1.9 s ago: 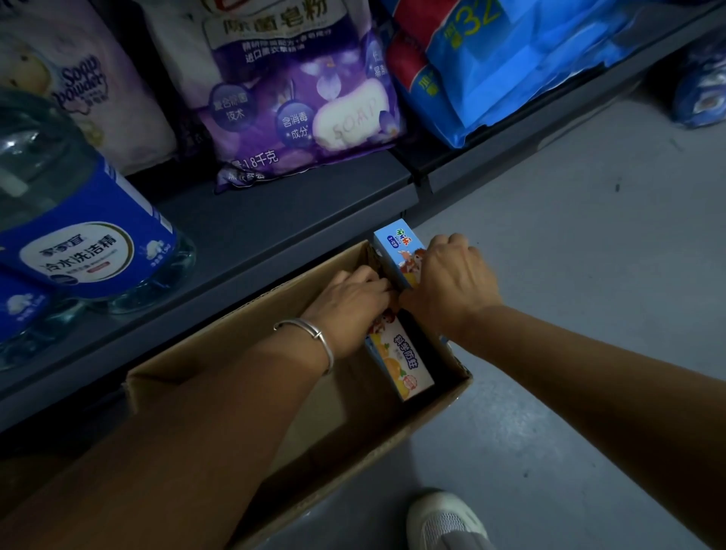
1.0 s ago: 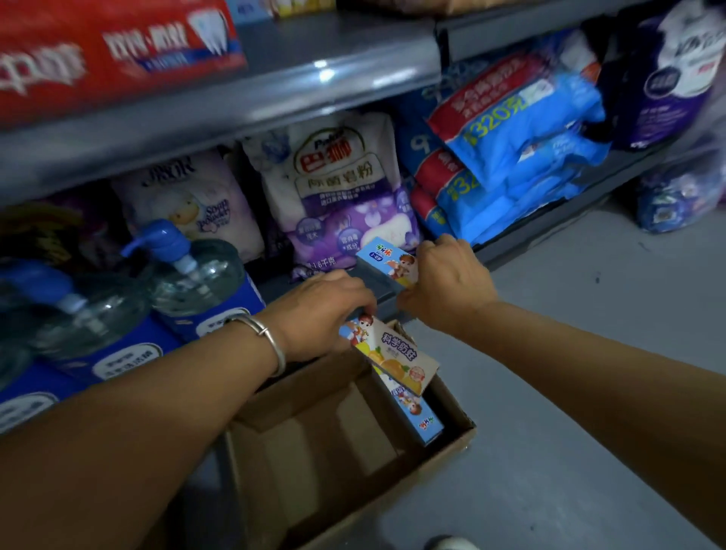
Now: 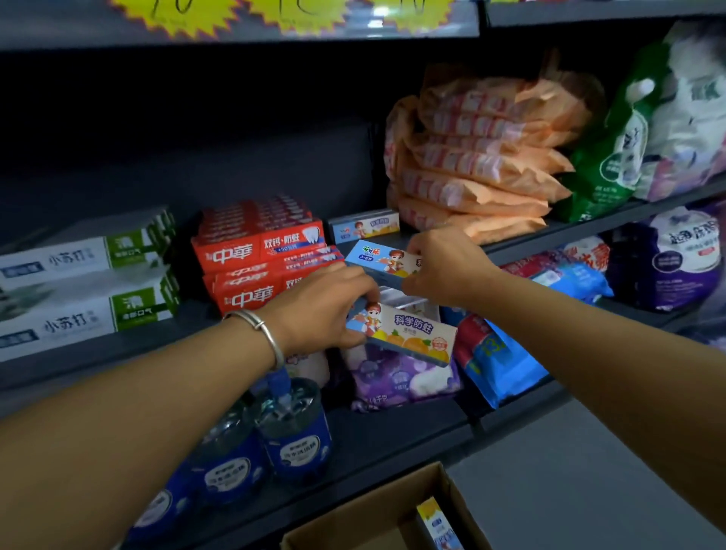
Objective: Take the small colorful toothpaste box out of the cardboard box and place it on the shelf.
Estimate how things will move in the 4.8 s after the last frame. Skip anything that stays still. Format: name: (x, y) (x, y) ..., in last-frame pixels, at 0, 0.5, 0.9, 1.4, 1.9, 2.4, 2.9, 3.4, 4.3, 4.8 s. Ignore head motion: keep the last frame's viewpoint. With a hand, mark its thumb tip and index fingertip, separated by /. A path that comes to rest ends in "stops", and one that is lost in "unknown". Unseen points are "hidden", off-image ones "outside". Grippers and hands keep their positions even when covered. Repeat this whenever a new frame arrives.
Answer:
small colorful toothpaste box: (399, 265) (385, 228) (389, 220) (383, 225) (380, 233) (373, 232) (373, 233) (371, 230) (366, 223) (366, 223)
small colorful toothpaste box: (402, 331) (396, 278) (396, 257) (400, 255) (397, 253) (397, 253) (397, 252) (395, 250) (381, 238) (374, 238)
left hand: (369, 334)/(376, 302) (366, 277)/(371, 254) (371, 256)/(375, 237) (377, 254)/(381, 236) (379, 257)/(379, 236) (380, 258)/(378, 234) (381, 257)/(378, 233) (380, 255)/(376, 231) (372, 243)/(369, 231) (372, 255)/(365, 246)
right hand: (401, 277)/(410, 257) (393, 245)/(391, 214) (390, 240)/(382, 211) (384, 243)/(359, 214) (381, 232)/(365, 220) (374, 222)/(363, 216) (371, 219)/(362, 217) (375, 229)/(371, 240) (382, 228)/(365, 224) (380, 224)/(366, 221)

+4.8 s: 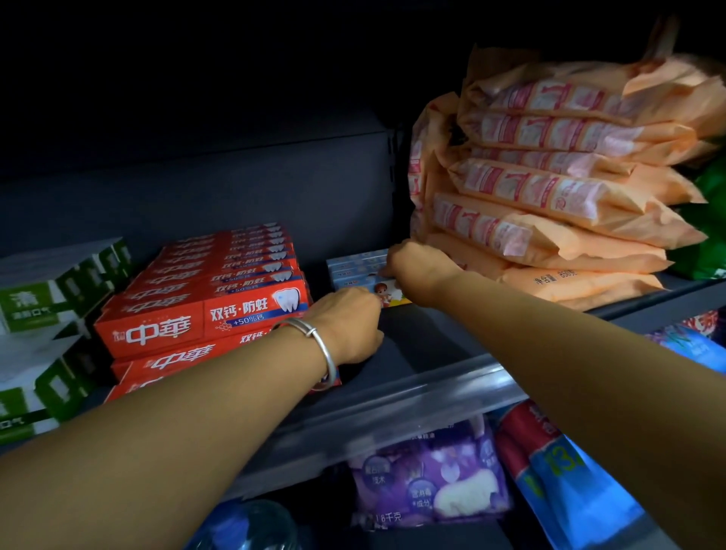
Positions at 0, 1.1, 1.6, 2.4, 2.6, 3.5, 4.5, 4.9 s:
left hand: (382, 325)/(373, 307) (401, 371)/(404, 339) outside outside outside outside outside outside
right hand: (397, 272)/(378, 265) (442, 345)/(426, 322) outside outside outside outside outside outside

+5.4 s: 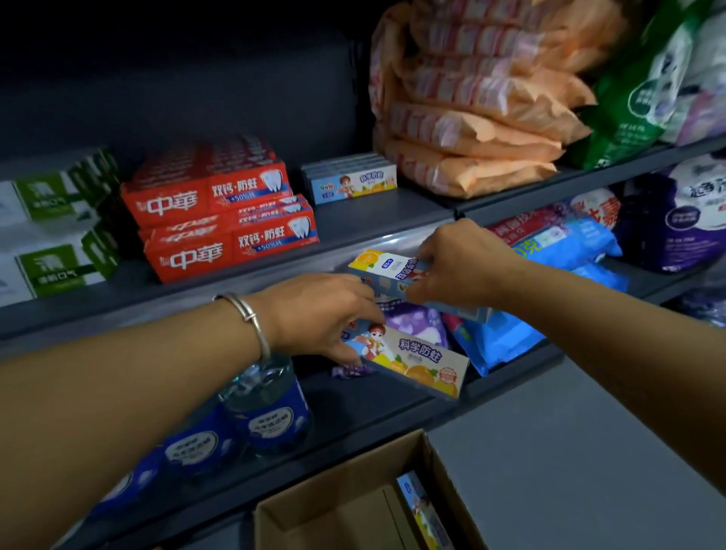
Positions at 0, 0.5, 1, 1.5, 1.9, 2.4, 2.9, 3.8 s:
small colorful toothpaste box: (415, 282) (378, 180) (360, 162) (362, 175) (363, 178) (368, 180) (367, 179) hidden
small colorful toothpaste box: (406, 355) (393, 272) (393, 223) (390, 217) (388, 212) (388, 210) (387, 207) (399, 199)
left hand: (370, 358)/(390, 320) (356, 278)/(373, 243) (360, 235)/(368, 206) (359, 228)/(368, 199) (361, 222)/(367, 195) (361, 220)/(368, 192) (362, 219)/(367, 189) (374, 208)/(371, 173)
right hand: (401, 288)/(421, 271) (380, 203)/(385, 183) (373, 175)/(368, 145) (371, 192)/(358, 162) (365, 192)/(356, 169) (368, 185)/(361, 174) (362, 190)/(357, 168) (387, 193)/(374, 192)

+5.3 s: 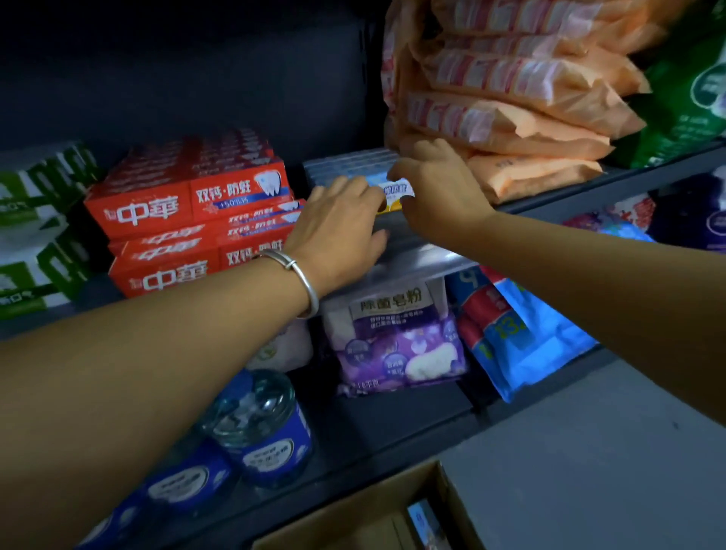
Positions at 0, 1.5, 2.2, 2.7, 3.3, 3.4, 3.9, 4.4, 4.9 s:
small colorful toothpaste box: (431, 534) (427, 549) (415, 540) (423, 515) (453, 440) (457, 418) (435, 264) (389, 202) (385, 192)
left hand: (389, 225)/(378, 201) outside/(415, 514) (394, 535)/(401, 505) (395, 513)/(399, 493) (403, 454)/(404, 433) (401, 436)/(405, 415) (394, 332)/(395, 301) (368, 256)/(370, 238) (372, 231)/(372, 214)
right hand: (411, 190)/(390, 167) outside/(442, 536) outside/(421, 527) (432, 529)/(435, 477) (475, 436)/(464, 388) (478, 413)/(467, 366) (464, 281)/(456, 238) (421, 207)/(404, 175) (407, 182)/(391, 166)

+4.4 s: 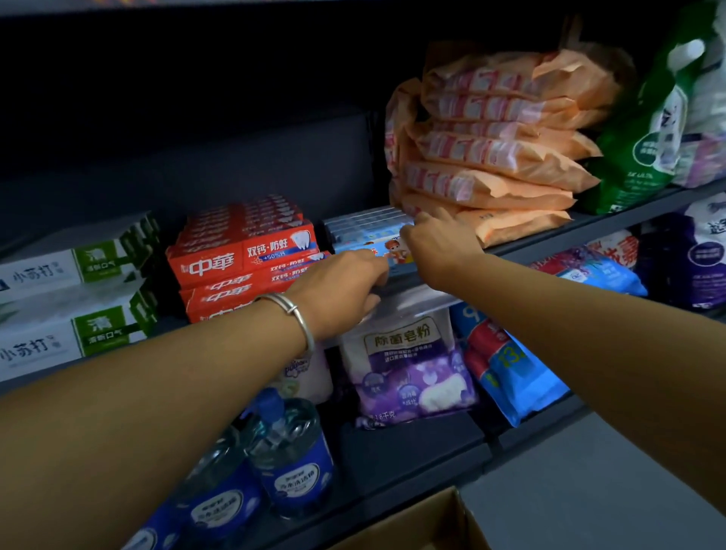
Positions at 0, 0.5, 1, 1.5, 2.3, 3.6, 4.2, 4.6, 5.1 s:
left hand: (381, 293)/(382, 279) (383, 274)/(382, 261) (385, 270)/(384, 259) (385, 271)/(382, 260) (384, 302)/(383, 280) outside outside outside (366, 505)/(356, 477)
right hand: (420, 254)/(406, 231) (409, 236)/(396, 223) (411, 238)/(401, 237) (410, 237)/(401, 235) (412, 285)/(404, 257) outside/(444, 542) outside/(464, 540) outside/(448, 531) (416, 475)/(419, 451)

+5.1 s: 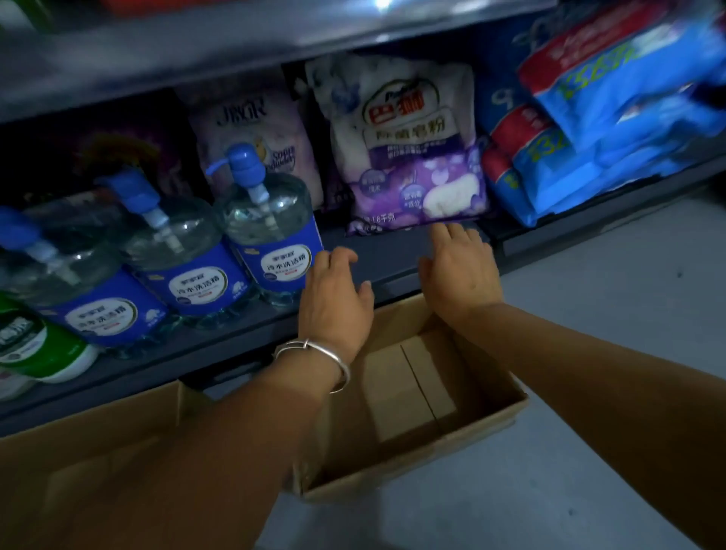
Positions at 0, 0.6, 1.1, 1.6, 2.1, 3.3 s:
left hand: (367, 277)/(356, 252) (372, 52)/(369, 38) outside outside outside outside
right hand: (424, 251)/(429, 231) (457, 9)/outside outside outside outside outside

